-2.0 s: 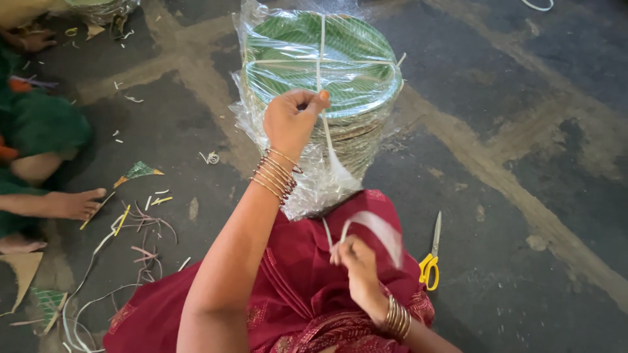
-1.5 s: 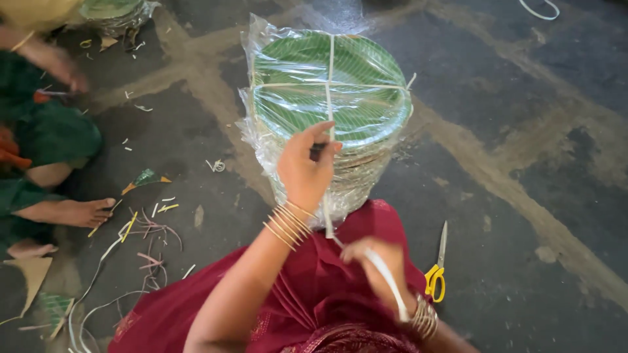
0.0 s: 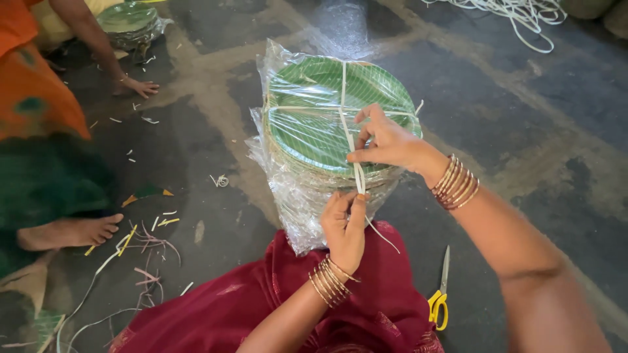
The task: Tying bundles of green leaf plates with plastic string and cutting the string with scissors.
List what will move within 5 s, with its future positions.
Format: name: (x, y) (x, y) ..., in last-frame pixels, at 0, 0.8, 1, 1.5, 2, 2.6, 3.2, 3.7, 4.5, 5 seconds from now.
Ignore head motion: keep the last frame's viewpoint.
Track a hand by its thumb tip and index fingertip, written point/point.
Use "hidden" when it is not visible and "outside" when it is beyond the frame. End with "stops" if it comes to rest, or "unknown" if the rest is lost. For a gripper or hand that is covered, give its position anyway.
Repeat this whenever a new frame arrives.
plastic-wrapped stack of green leaf plates: (339, 139) (335, 144) (336, 147) (339, 145) (338, 134) (344, 142) (339, 147) (351, 142) (352, 160) (349, 160)
white plastic string: (358, 173) (363, 173) (363, 172) (361, 171) (361, 165) (365, 177) (359, 180) (366, 179) (366, 197) (362, 197)
left hand: (360, 198)/(364, 196) (363, 200)/(364, 196) (360, 199)/(360, 195) (356, 215)/(356, 208) (355, 213)/(357, 208) (362, 236)/(368, 228) (363, 235)/(368, 228) (372, 232)/(375, 224) (340, 80)/(340, 75) (331, 79)/(340, 73)
right hand: (352, 160)/(356, 123) (373, 151)/(378, 152) (381, 143)/(385, 144) (356, 121)/(360, 128) (353, 107)/(357, 110) (343, 129)/(346, 134) (375, 210)/(363, 193) (367, 207)/(368, 200) (377, 210)/(377, 215) (372, 211)/(374, 215)

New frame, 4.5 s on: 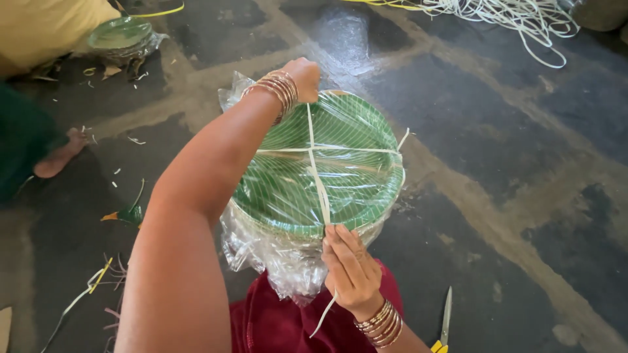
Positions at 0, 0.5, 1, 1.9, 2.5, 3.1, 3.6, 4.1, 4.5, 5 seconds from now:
plastic-wrapped stack of green leaf plates: (312, 181) (308, 182) (312, 186) (327, 181) (305, 197) (293, 187) (318, 174) (304, 171) (298, 178) (288, 179)
white plastic string: (327, 220) (322, 220) (331, 221) (347, 239) (314, 207) (290, 187) (333, 250) (307, 215) (301, 219) (299, 251)
left hand: (309, 95)/(310, 89) (298, 94)/(309, 87) (323, 219)/(340, 211) (352, 192)/(365, 197) (318, 149)/(331, 144) (285, 112)/(287, 111) (365, 212)/(370, 220) (328, 259)/(337, 240) (297, 266)/(299, 254) (296, 263)/(291, 270)
right hand: (326, 241)/(327, 246) (321, 241)/(323, 245) (331, 239)/(332, 245) (356, 273)/(355, 279) (338, 200)/(330, 214) (316, 200)/(319, 209) (359, 280)/(356, 285) (319, 290)/(316, 295) (312, 288)/(312, 294) (346, 242)/(344, 257)

